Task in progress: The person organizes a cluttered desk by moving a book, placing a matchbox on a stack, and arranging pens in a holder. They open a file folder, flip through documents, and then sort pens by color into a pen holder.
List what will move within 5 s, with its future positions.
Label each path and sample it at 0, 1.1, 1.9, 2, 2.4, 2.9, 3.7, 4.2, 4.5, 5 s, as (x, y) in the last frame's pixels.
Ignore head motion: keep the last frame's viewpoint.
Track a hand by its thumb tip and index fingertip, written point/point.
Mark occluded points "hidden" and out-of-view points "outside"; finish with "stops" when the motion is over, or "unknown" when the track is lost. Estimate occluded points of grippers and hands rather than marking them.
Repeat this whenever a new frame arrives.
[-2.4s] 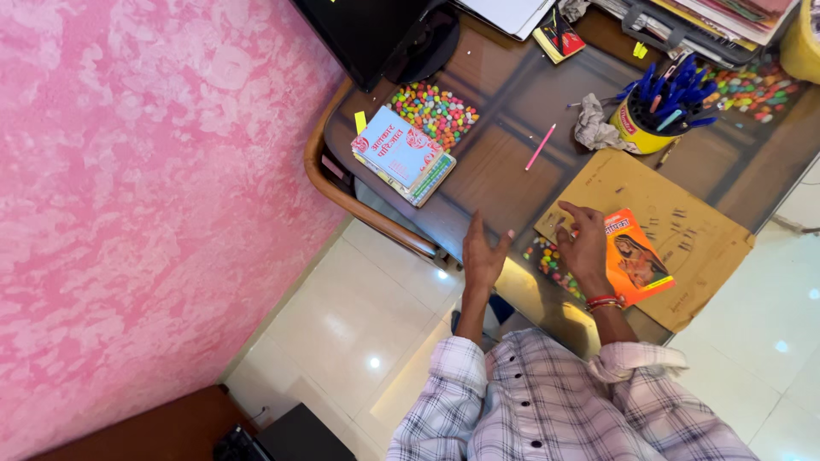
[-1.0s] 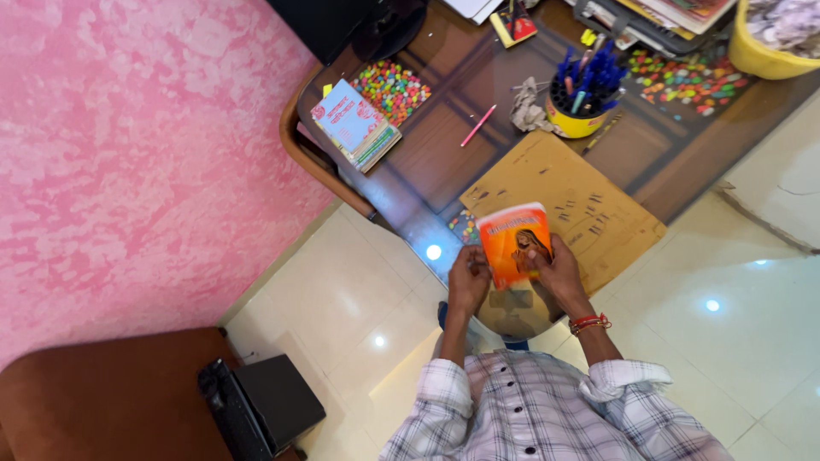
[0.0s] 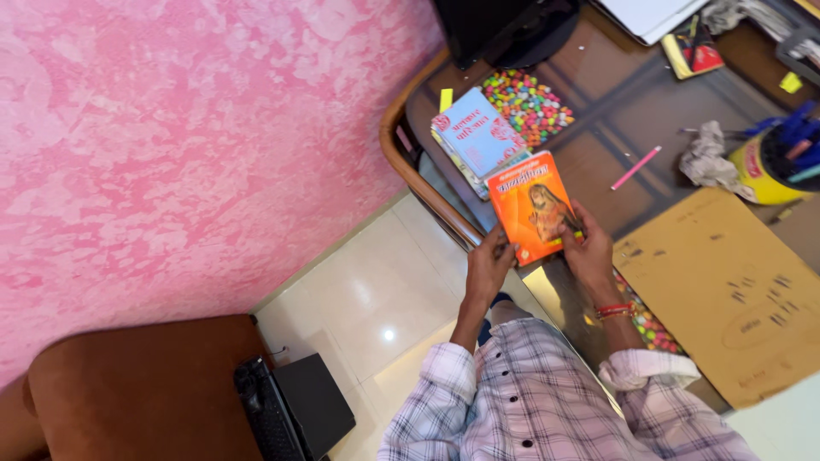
orange book: (534, 207) (478, 142) (455, 119) stops
crumpled grey paper: (709, 159) (709, 159) (709, 159) (709, 159) (709, 159) (709, 159) (709, 159) (709, 159) (724, 134) (809, 255)
left hand: (515, 245)/(504, 218) (463, 161)/(455, 155) (510, 237)/(495, 213) (523, 252)/(504, 226) (568, 331)/(549, 297) (686, 418)/(656, 373) (749, 276)/(716, 247) (742, 203)/(741, 160) (709, 175)/(727, 140) (798, 246)/(808, 244)
right hand: (563, 229)/(574, 205) (505, 140)/(512, 114) (579, 254)/(588, 225) (592, 276)/(603, 246) (670, 371)/(684, 339) outside outside outside outside outside

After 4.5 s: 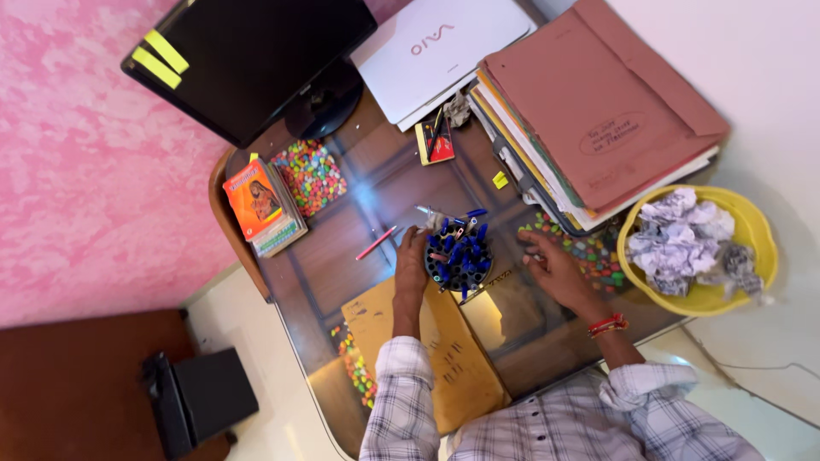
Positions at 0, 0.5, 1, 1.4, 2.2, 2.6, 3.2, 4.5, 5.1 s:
crumpled grey paper: (432, 222) (424, 352) (509, 343) (498, 189) (464, 260) (488, 271) (532, 290) hidden hidden
yellow pen holder full of pens: (459, 257) (459, 257) (459, 257) (463, 228) (401, 262) stops
tan paper envelope: (433, 352) (433, 352) (433, 352) (418, 357) (411, 382) (406, 369) stops
small yellow paper scrap: (500, 181) (500, 181) (500, 181) (500, 181) (500, 181) hidden hidden hidden (686, 265)
left hand: (421, 259)/(428, 230) (421, 343)/(417, 344) (514, 343)/(518, 334) (466, 362)/(477, 352) (404, 325)/(379, 316) (463, 325)/(454, 299) (477, 337)/(468, 318) (656, 309)/(638, 266) (554, 335)/(539, 313)
right hand: (525, 260)/(523, 234) (517, 299)/(506, 284) (505, 329)/(494, 318) (481, 197)/(477, 184) (458, 267)/(444, 238) (493, 221)/(489, 203) (526, 287)/(536, 310) (680, 277)/(664, 269) (725, 280)/(694, 271)

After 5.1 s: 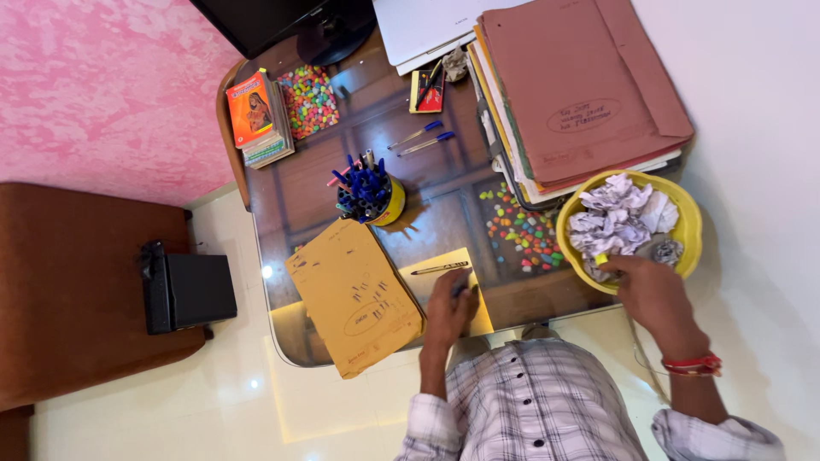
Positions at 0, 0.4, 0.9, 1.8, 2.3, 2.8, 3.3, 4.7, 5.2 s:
tan paper envelope: (355, 297) (345, 300) (345, 299) (329, 295) (309, 302) stops
small yellow paper scrap: (601, 259) (595, 264) (586, 272) (586, 272) (586, 272) (586, 272) (586, 272) hidden hidden
sticky note pad with red and black cover: (427, 91) (427, 91) (427, 91) (434, 154) (430, 242) (417, 277) (364, 318) (242, 321) (222, 295)
blue-capped ballpoint pen: (416, 134) (416, 134) (416, 134) (419, 187) (407, 202) stops
blue-capped ballpoint pen: (427, 143) (427, 143) (427, 143) (434, 198) (405, 225) stops
black and gold pen: (429, 83) (429, 83) (429, 83) (430, 142) (403, 182) stops
left hand: (467, 290)/(461, 269) (392, 300)/(373, 278) (388, 310)/(367, 282) (384, 305)/(364, 278) (395, 275)/(381, 235) (382, 294)/(379, 269) (338, 362)/(318, 314) (206, 308)/(223, 310) (178, 290)/(200, 278)
right hand: (625, 277)/(603, 264) (589, 264)/(575, 249) (437, 195)/(444, 192) (416, 178)/(442, 138) (419, 275)/(423, 218) (413, 319)/(395, 259) (357, 342)/(343, 297) (204, 338)/(203, 333) (192, 286)/(200, 288)

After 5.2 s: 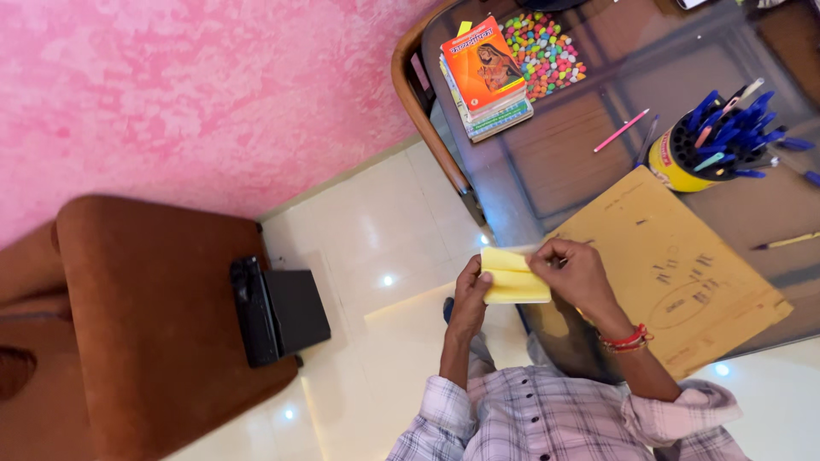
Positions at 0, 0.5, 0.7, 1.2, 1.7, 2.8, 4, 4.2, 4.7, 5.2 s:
sticky note pad with red and black cover: (515, 278) (471, 239) (470, 232) (482, 195) (489, 177) (505, 152) (489, 162) (478, 151) (510, 109) (498, 54)
left hand: (492, 268)/(501, 255) (462, 228)/(471, 222) (458, 214)/(471, 213) (461, 188)/(466, 196) (460, 156)/(488, 169) (502, 187)/(505, 167) (488, 192)/(495, 174) (473, 167)/(479, 164) (449, 143)/(458, 130) (409, 96)/(419, 90)
right hand: (529, 260)/(534, 263) (497, 211)/(504, 213) (502, 210)/(522, 197) (496, 229)/(492, 207) (507, 191)/(511, 182) (515, 179)/(528, 166) (479, 190)/(500, 169) (470, 183)/(497, 155) (517, 145)/(539, 138) (513, 87)/(528, 73)

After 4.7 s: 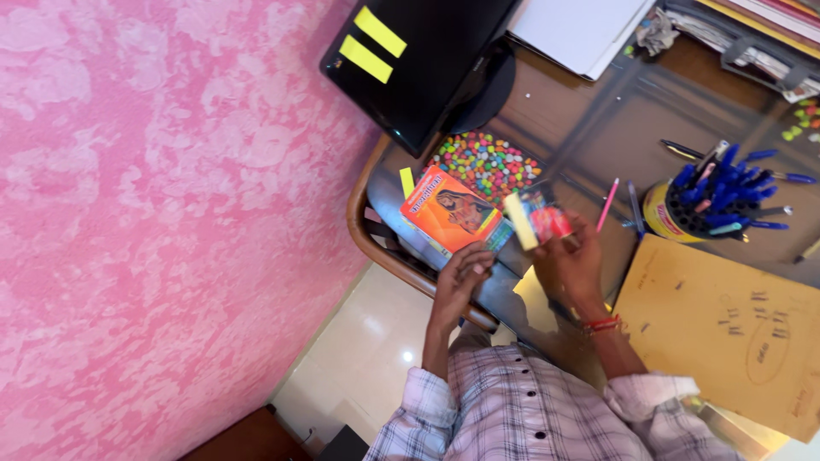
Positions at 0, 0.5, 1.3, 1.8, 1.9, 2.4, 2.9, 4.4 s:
sticky note pad with red and black cover: (537, 216) (474, 152) (453, 142) (468, 150) stops
pink pen: (607, 205) (607, 205) (607, 205) (607, 205) (608, 203) (544, 272) (532, 294) (545, 281)
blue-capped ballpoint pen: (635, 209) (635, 209) (635, 209) (635, 209) (629, 202) (556, 296) (565, 304) (603, 285)
left hand: (481, 266)/(481, 245) (414, 234)/(419, 223) (420, 220)/(425, 210) (473, 258)/(478, 249) (482, 270)/(487, 260) (513, 315)/(516, 306) (520, 314)/(522, 311) (540, 273)/(522, 241)
right hand: (547, 234)/(562, 215) (498, 169)/(504, 149) (504, 164)/(504, 143) (598, 231)/(605, 214) (598, 227)/(613, 202) (555, 292)/(558, 281) (663, 255)/(738, 257) (622, 288)/(629, 276)

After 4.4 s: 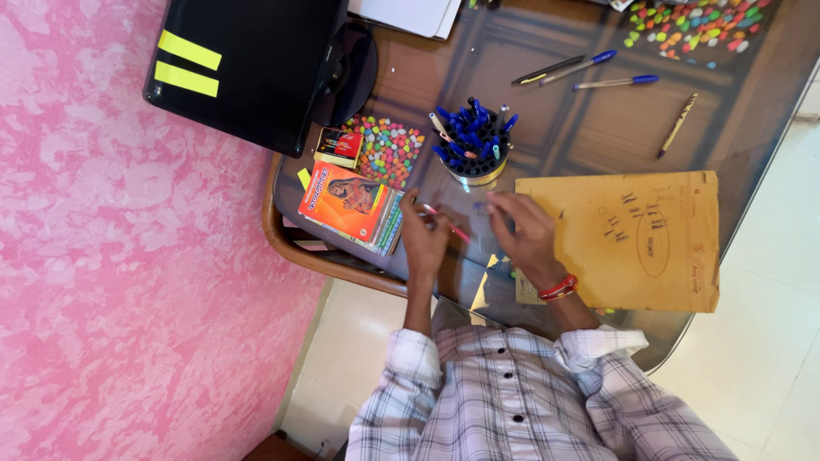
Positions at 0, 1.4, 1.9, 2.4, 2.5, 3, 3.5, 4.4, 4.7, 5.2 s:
pink pen: (447, 223) (450, 196) (445, 188) (424, 188) (419, 177) (424, 117) hidden hidden hidden hidden
blue-capped ballpoint pen: (484, 209) (474, 143) (485, 161) (483, 136) (473, 141) (482, 139) (478, 159) hidden hidden hidden
blue-capped ballpoint pen: (579, 68) (579, 68) (579, 68) (579, 68) (579, 68) (579, 68) (579, 68) (579, 68) (579, 68) (568, 51)
blue-capped ballpoint pen: (618, 82) (618, 82) (618, 82) (618, 82) (618, 82) (618, 82) (618, 82) (618, 82) (618, 82) (639, 55)
left hand: (441, 217)/(417, 192) (458, 148)/(443, 113) (477, 158)/(475, 149) (417, 132)/(431, 117) (394, 129)/(410, 122) (401, 109)/(417, 107) (426, 100)/(443, 103) (454, 158)/(470, 128) (440, 161)/(457, 127) (451, 153)/(461, 131)
right hand: (492, 207)/(490, 194) (502, 171)/(502, 167) (484, 169)/(486, 152) (498, 138)/(500, 121) (488, 137)/(490, 119) (476, 141)/(477, 122) (480, 159)/(480, 143) (465, 159)/(469, 146) (501, 147)/(501, 133) (582, 76)/(579, 55)

